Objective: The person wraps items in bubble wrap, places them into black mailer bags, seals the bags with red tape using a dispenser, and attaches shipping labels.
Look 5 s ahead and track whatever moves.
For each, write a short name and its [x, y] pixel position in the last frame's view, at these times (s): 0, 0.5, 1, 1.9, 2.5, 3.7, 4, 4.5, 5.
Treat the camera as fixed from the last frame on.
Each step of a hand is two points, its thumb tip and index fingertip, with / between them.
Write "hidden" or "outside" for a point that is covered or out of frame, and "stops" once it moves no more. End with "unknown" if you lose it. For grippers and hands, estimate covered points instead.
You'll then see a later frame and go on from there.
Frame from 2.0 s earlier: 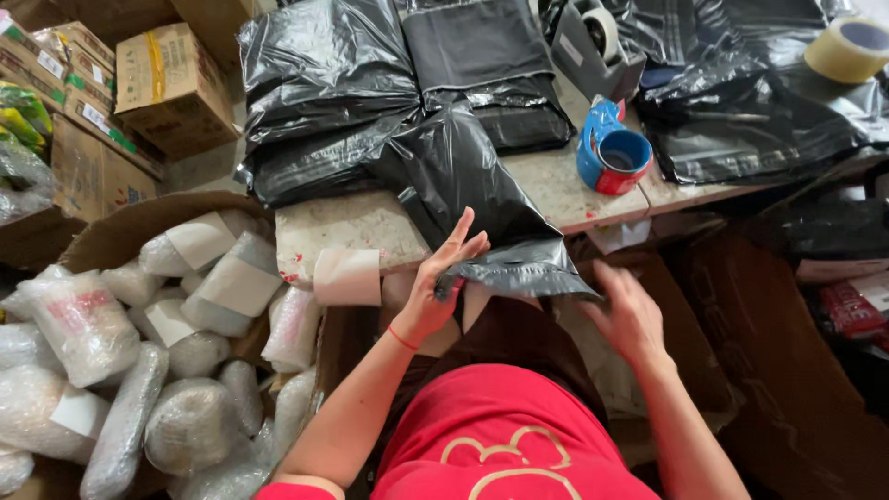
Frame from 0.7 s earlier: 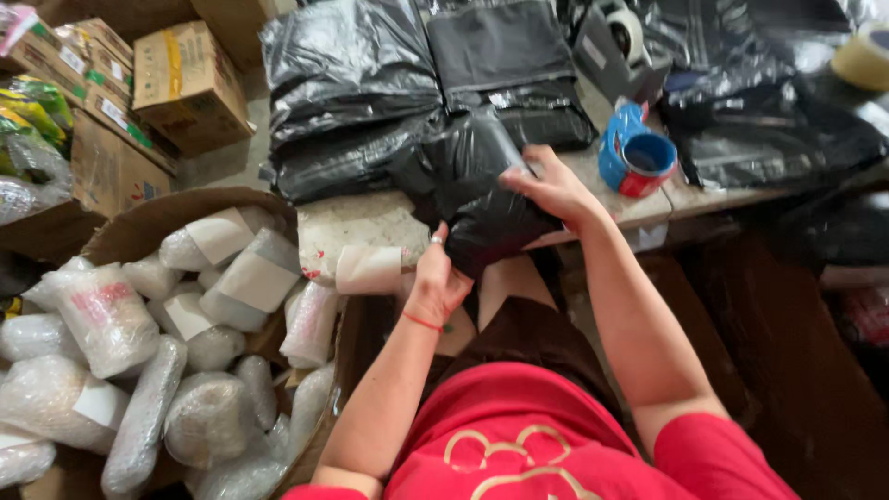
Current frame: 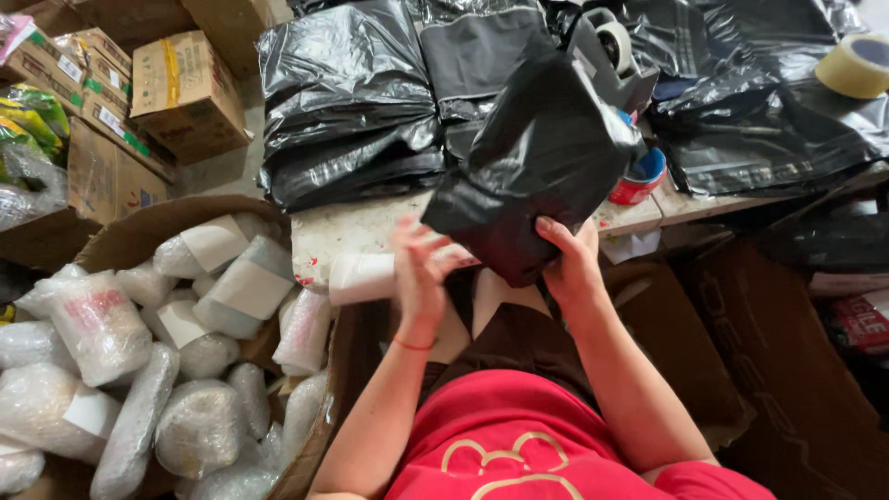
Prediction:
filled black mailer parcel: [535, 164] [504, 196] [485, 205] [490, 218] [505, 196] [465, 186] [429, 175] [442, 168] [430, 163]
blue dispenser with red tape: [640, 169] [640, 169] [640, 169] [640, 169] [622, 164] [534, 233] [434, 156] [482, 231] [468, 202]
left hand: [407, 236]/[413, 222] [458, 211]/[447, 179] [442, 182]/[441, 169] [460, 259]/[450, 247] [509, 247]/[497, 213] [458, 193]/[444, 167] [419, 183]/[402, 154] [435, 193]/[408, 160] [432, 198]/[429, 143]
right hand: [534, 229]/[540, 196] [564, 189]/[574, 146] [530, 173]/[529, 158] [536, 151]/[531, 163] [618, 166]/[626, 143] [549, 252]/[560, 221] [444, 148]/[454, 125] [482, 236]/[491, 214] [444, 188]/[447, 168]

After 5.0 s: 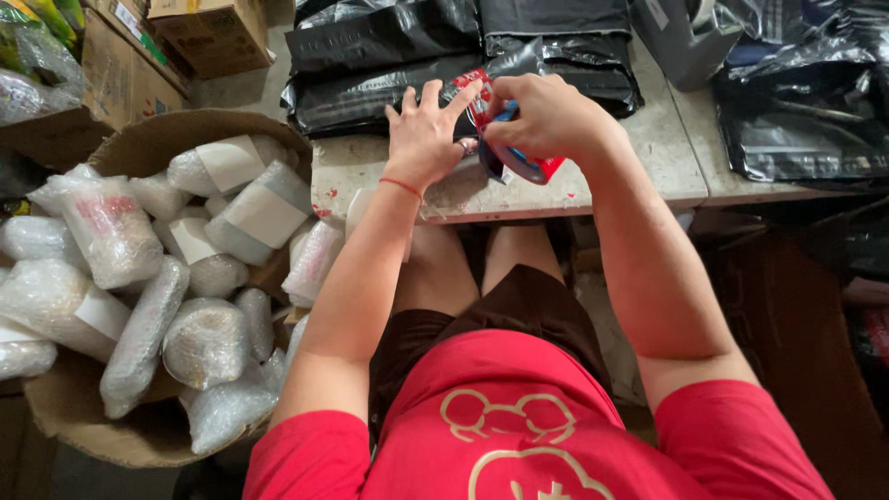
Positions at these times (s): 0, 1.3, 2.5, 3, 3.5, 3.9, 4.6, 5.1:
filled black mailer parcel: [479, 100] [507, 108] stops
blue dispenser with red tape: [520, 144] [683, 131] stops
white shipping label: [358, 211] [389, 209] [545, 196] [598, 211] [598, 214] [603, 213] [603, 215] [546, 223]
left hand: [472, 142]/[479, 79] [385, 222]/[324, 193] [496, 228]/[471, 196] [534, 261]/[536, 244] [530, 254]/[532, 239] [528, 255]/[535, 240] [528, 255]/[531, 244] [480, 226]/[489, 229]
right hand: [491, 129]/[497, 108] [590, 164]/[613, 135] [526, 257]/[542, 241] [549, 255]/[548, 243] [545, 257]/[545, 244] [547, 258]/[549, 244] [543, 259]/[546, 246] [541, 259]/[542, 241]

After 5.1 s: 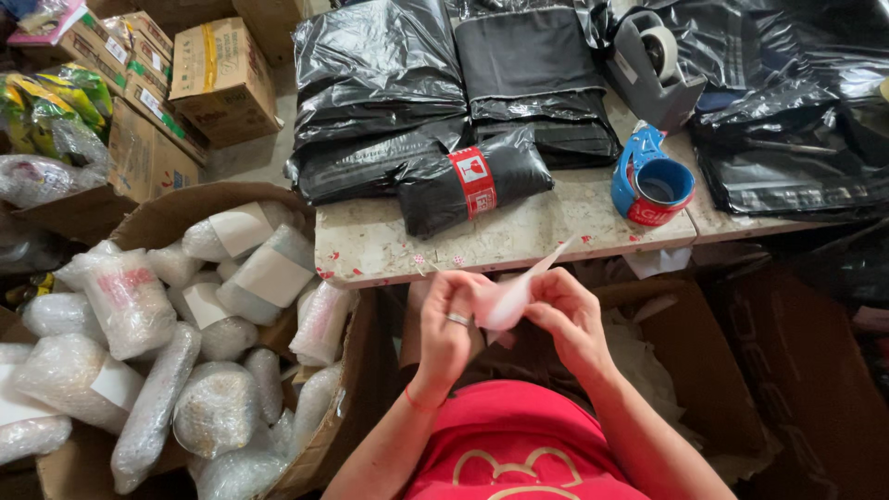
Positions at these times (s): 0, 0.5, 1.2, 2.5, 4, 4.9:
filled black mailer parcel: [475, 182] [475, 182] [484, 168] [451, 208] hidden hidden
white shipping label: [514, 292] [485, 215] [489, 192] [457, 197] hidden hidden
white label backing paper: hidden [541, 246] [526, 227] hidden hidden hidden
pale blue bubble-wrapped item: [268, 275] [268, 275] [268, 275] [268, 275] [245, 281] [223, 240]
white shipping label: [272, 276] [272, 276] [272, 276] [272, 276] [248, 284] [227, 249]
left hand: [465, 285]/[475, 286] [456, 193]/[449, 202] [499, 183]/[497, 143] [454, 220]/[437, 173] [276, 261]/[254, 252] [234, 270]/[169, 257]
right hand: [528, 312]/[527, 294] [557, 262]/[554, 260] [544, 255]/[549, 258] [613, 367]/[614, 359] [542, 187]/[542, 170] [417, 225]/[422, 208]

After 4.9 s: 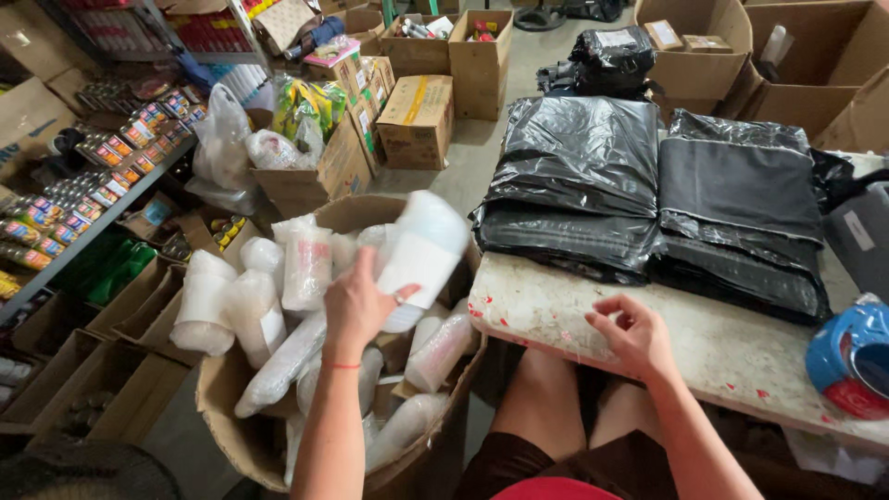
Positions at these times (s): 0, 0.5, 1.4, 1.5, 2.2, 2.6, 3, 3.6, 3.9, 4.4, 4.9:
pale blue bubble-wrapped item: [417, 260] [642, 323] [630, 327] [617, 330] [610, 327] [660, 322] [687, 309] [683, 312] [679, 310] [651, 324] [733, 319]
white shipping label: [418, 269] [630, 343] [606, 347] [599, 360] [595, 356] [593, 353] [585, 388] [578, 411] [582, 421] [540, 401] [501, 373]
left hand: [423, 292]/[383, 260] [608, 329]/[594, 297] [600, 341]/[593, 330] [608, 344]/[586, 341] [589, 350]/[579, 354] [533, 358]/[517, 358] [525, 394]/[506, 385] [543, 459]/[538, 450] [552, 478]/[553, 475] [478, 374]/[473, 369] [504, 345]/[504, 338]
right hand: [589, 319]/[599, 304] [654, 362]/[706, 323] [640, 374]/[697, 349] [627, 379]/[683, 355] [621, 383]/[642, 373] [738, 366]/[714, 340] [759, 369]/[712, 334] [759, 366]/[711, 336] [761, 363]/[708, 333] [756, 363]/[701, 335] [819, 379]/[765, 345]

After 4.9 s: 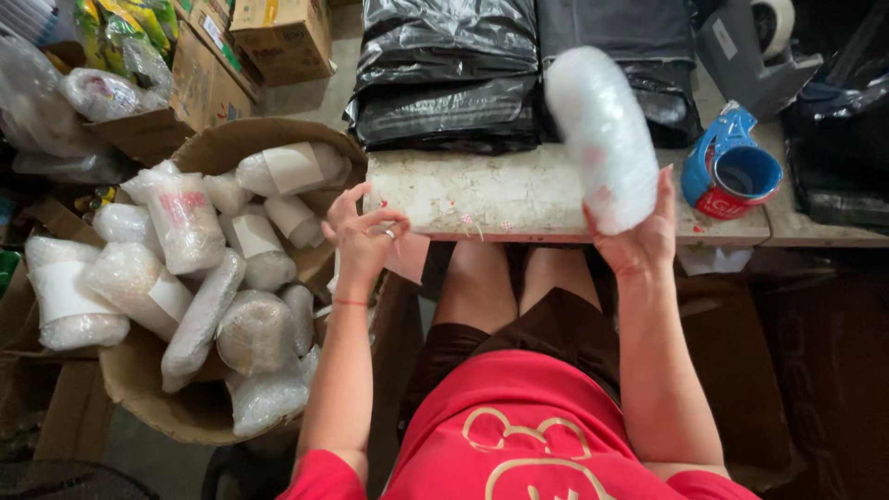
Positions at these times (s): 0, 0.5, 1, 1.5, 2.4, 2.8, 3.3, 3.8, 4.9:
pale blue bubble-wrapped item: [601, 139] [577, 148] [707, 115] [700, 131] [678, 139] [678, 136] [679, 132] [675, 131] [643, 165]
black plastic mailer bag: hidden hidden hidden [606, 105] [602, 111] [602, 108] [608, 112] [606, 111] [619, 81]
left hand: [406, 231]/[404, 224] [395, 209]/[380, 171] [415, 158]/[404, 134] [595, 91]/[586, 87] [593, 109]/[592, 99] [588, 103]/[584, 100] [593, 129]/[586, 121] [592, 129]/[615, 107] [571, 103]/[581, 93]
right hand: [673, 170]/[631, 155] [653, 164]/[607, 150] [750, 177]/[711, 155] [770, 174]/[728, 147] [751, 174]/[709, 151] [751, 166]/[708, 141] [751, 163]/[710, 139] [751, 162]/[707, 138] [737, 180]/[697, 167]

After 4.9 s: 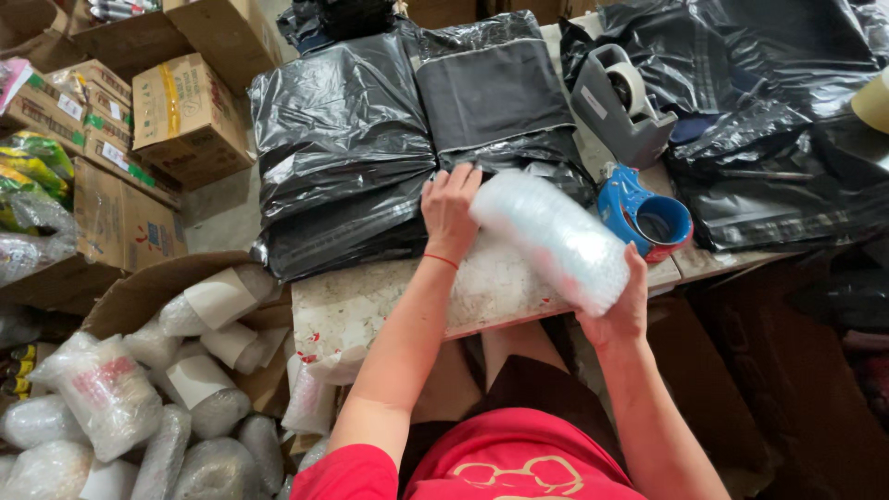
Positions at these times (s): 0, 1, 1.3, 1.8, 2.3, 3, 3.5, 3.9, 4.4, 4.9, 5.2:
pale blue bubble-wrapped item: [551, 240] [582, 257] [568, 277] [558, 268] [569, 252] hidden hidden hidden hidden hidden hidden
black plastic mailer bag: [511, 162] [517, 188] [521, 200] [520, 232] [525, 217] [540, 216] [502, 264] [508, 251] [512, 261] [510, 247] [505, 230]
left hand: [473, 189]/[479, 178] [482, 262]/[470, 201] [483, 274]/[483, 222] [515, 324]/[535, 283] [495, 310]/[478, 256] [519, 358]/[504, 311] [484, 380]/[469, 342] [499, 384]/[485, 397] [475, 392]/[481, 376] [492, 334]/[537, 313] [476, 297]/[495, 263]
right hand: [636, 247]/[600, 233] [657, 279]/[639, 255] [645, 283]/[623, 259] [616, 283]/[580, 268] [617, 282]/[602, 259] [593, 253]/[581, 233] [520, 217]/[507, 197] [534, 294]/[529, 278] [500, 405]/[496, 400] [636, 330]/[638, 329] [774, 336]/[763, 335]

